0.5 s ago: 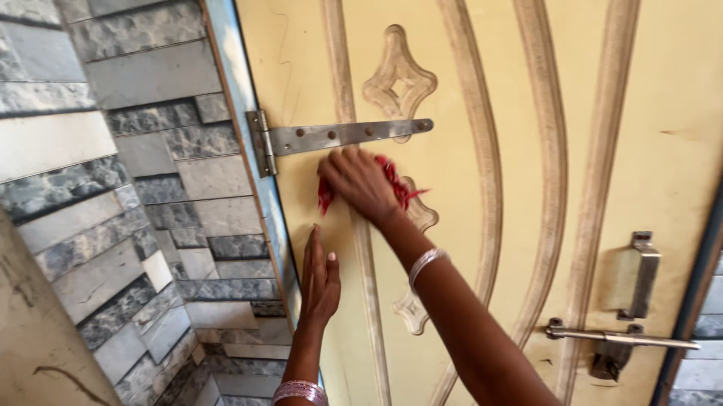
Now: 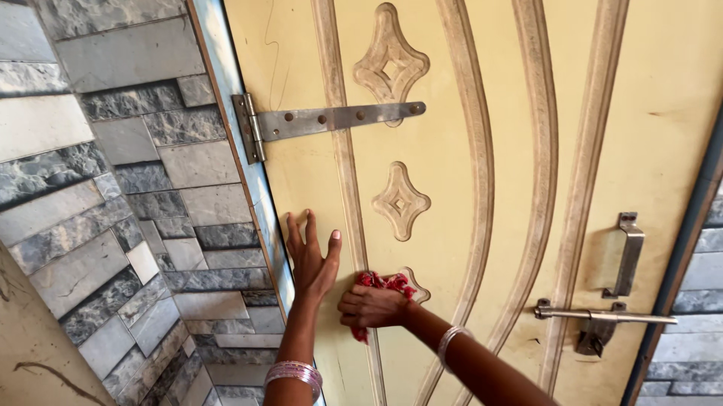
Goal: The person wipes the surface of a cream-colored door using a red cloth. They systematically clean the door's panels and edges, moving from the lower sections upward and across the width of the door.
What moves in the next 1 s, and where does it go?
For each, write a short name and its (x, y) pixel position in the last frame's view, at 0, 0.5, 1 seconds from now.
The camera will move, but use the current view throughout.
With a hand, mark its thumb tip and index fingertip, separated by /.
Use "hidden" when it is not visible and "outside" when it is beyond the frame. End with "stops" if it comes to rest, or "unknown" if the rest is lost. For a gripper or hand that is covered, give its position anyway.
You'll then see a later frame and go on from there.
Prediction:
red cloth: (381, 289) (367, 176) (412, 292)
left hand: (337, 233)/(308, 213) (343, 241)/(313, 214) (390, 306)/(347, 258)
right hand: (355, 319)/(348, 313) (364, 169)/(351, 159) (409, 314)/(389, 307)

